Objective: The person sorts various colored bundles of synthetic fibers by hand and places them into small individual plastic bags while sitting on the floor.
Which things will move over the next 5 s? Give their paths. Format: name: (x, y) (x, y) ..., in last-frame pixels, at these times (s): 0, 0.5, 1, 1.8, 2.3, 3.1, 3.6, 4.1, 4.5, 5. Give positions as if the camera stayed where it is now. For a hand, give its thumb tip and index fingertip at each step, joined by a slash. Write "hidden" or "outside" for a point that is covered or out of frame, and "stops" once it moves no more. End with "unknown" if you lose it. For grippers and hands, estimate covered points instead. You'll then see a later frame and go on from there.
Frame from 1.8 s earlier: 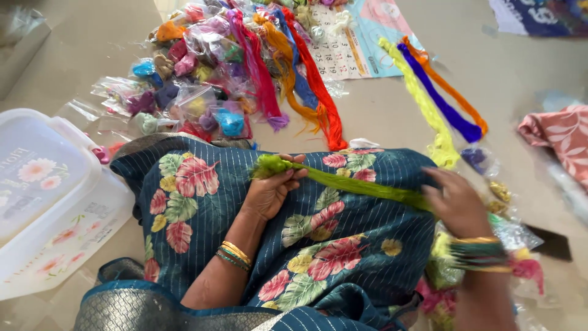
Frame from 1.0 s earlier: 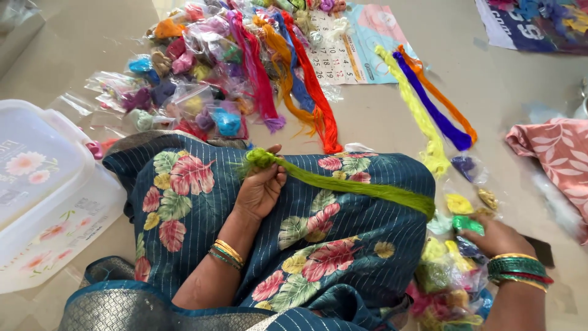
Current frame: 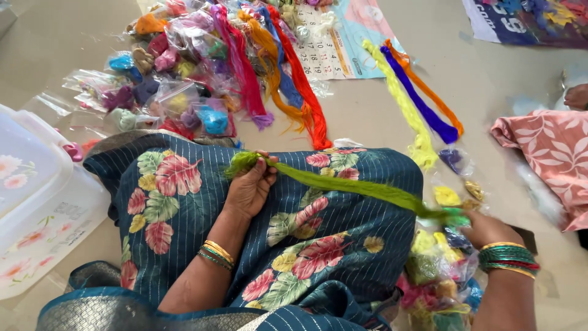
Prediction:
olive green fiber bundle: (347, 186) (356, 185) (346, 183) (339, 173) (340, 181) (350, 182) (375, 184) (345, 190) (348, 185) (350, 174)
left hand: (261, 161)/(264, 155) (271, 165)/(274, 157) (264, 161)/(267, 155) (267, 161)/(270, 157) (291, 174)/(293, 166) (282, 168)/(283, 162) (284, 170)/(285, 163) (269, 164)/(271, 160) (283, 169)/(283, 162) (273, 164)/(273, 159)
right hand: (458, 223)/(457, 209) (304, 179)/(293, 151) (479, 214)/(467, 199) (430, 186)/(421, 171) (375, 178)/(375, 151) (457, 222)/(453, 200) (322, 182)/(306, 155) (454, 224)/(441, 215) (373, 182)/(378, 155) (444, 184)/(437, 168)

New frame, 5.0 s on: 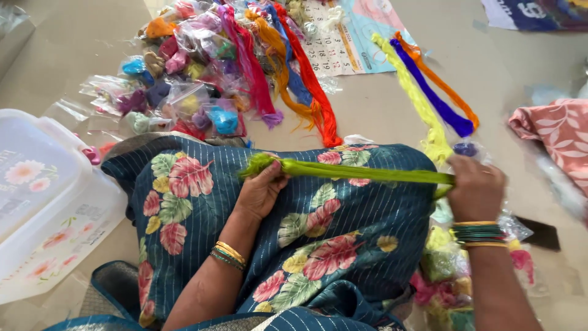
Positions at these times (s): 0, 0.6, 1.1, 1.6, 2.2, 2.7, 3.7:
olive green fiber bundle: (354, 172) (387, 184) (353, 178) (371, 181) (360, 180) (385, 183) (374, 179)
left hand: (275, 164)/(275, 160) (287, 171)/(286, 163) (281, 168)/(280, 163) (285, 170)/(287, 159) (283, 169)/(284, 163) (286, 171)/(289, 164) (335, 167)/(337, 160)
right hand: (453, 179)/(445, 163) (334, 175)/(328, 152) (456, 188)/(439, 178) (312, 184)/(312, 146) (470, 204)/(465, 181) (325, 185)/(329, 147) (367, 188)/(390, 140)

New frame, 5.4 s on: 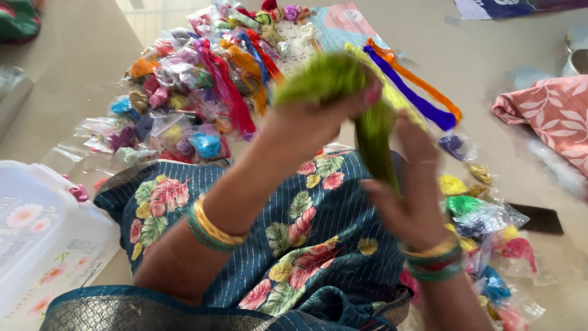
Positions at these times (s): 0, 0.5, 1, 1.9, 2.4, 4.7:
olive green fiber bundle: (372, 124) (238, 57) (224, 29) (248, 96) (211, 173) (222, 166)
left hand: (371, 93)/(371, 88) outside/(288, 11) outside (206, 27)/(206, 12) (169, 162)/(167, 159) (201, 157)/(196, 151)
right hand: (365, 180)/(401, 124) (289, 113)/(290, 100) (260, 189)/(254, 175) (267, 147)/(262, 152) (275, 176)/(278, 151) (344, 180)/(322, 110)

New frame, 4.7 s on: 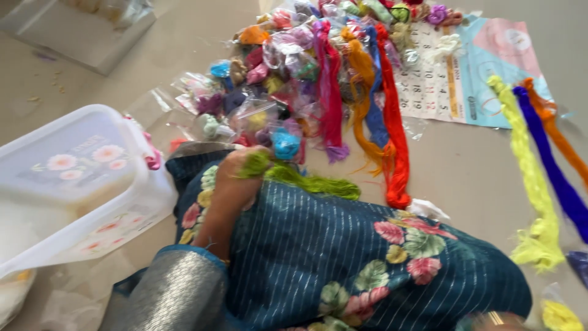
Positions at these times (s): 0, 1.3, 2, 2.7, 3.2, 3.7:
olive green fiber bundle: (294, 177) (434, 281) (385, 250) (372, 195) (437, 90) (434, 89)
left hand: (276, 160)/(272, 151) (331, 229)/(330, 214) (311, 209)/(311, 203) (332, 102)/(338, 95) (553, 5)/(531, 7) (507, 15)/(488, 30)
right hand: outside/(510, 251) (342, 261)/(362, 216) outside/(560, 315) (394, 243)/(403, 208) (302, 177)/(335, 130) (334, 192)/(364, 154)

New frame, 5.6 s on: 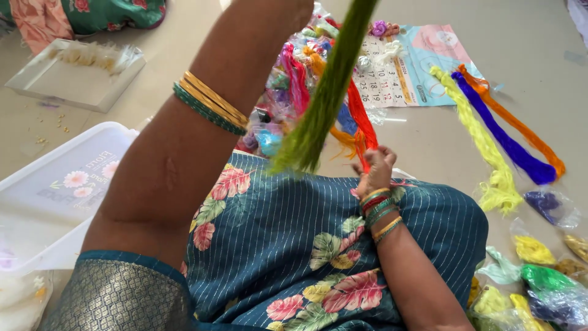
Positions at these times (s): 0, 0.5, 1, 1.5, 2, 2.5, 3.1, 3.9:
olive green fiber bundle: hidden (357, 65) (316, 65) (351, 83) (367, 195) (354, 179) (368, 191) (361, 191)
right hand: (370, 153)/(380, 146) (326, 153)/(322, 144) (367, 136)/(381, 108) (418, 172)/(404, 174) (499, 205)/(505, 183) (382, 185)/(372, 170) (493, 221)/(495, 205) (531, 214)/(550, 192)

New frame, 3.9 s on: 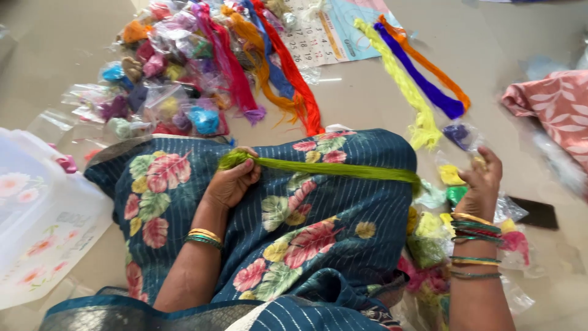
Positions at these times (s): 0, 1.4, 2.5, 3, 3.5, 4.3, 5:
olive green fiber bundle: (326, 168) (351, 172) (350, 172) (334, 173) (316, 173) (285, 185) (270, 198)
left hand: (250, 161)/(253, 155) (262, 164)/(264, 155) (256, 160)/(259, 152) (253, 167)/(255, 161) (258, 167)/(261, 160) (197, 179)/(198, 182) (380, 260)/(384, 212)
right hand: (466, 173)/(480, 152) (286, 175)/(279, 142) (285, 178)/(278, 144) (450, 194)/(438, 180) (318, 178)/(316, 140) (395, 194)/(393, 195) (389, 243)/(383, 225)

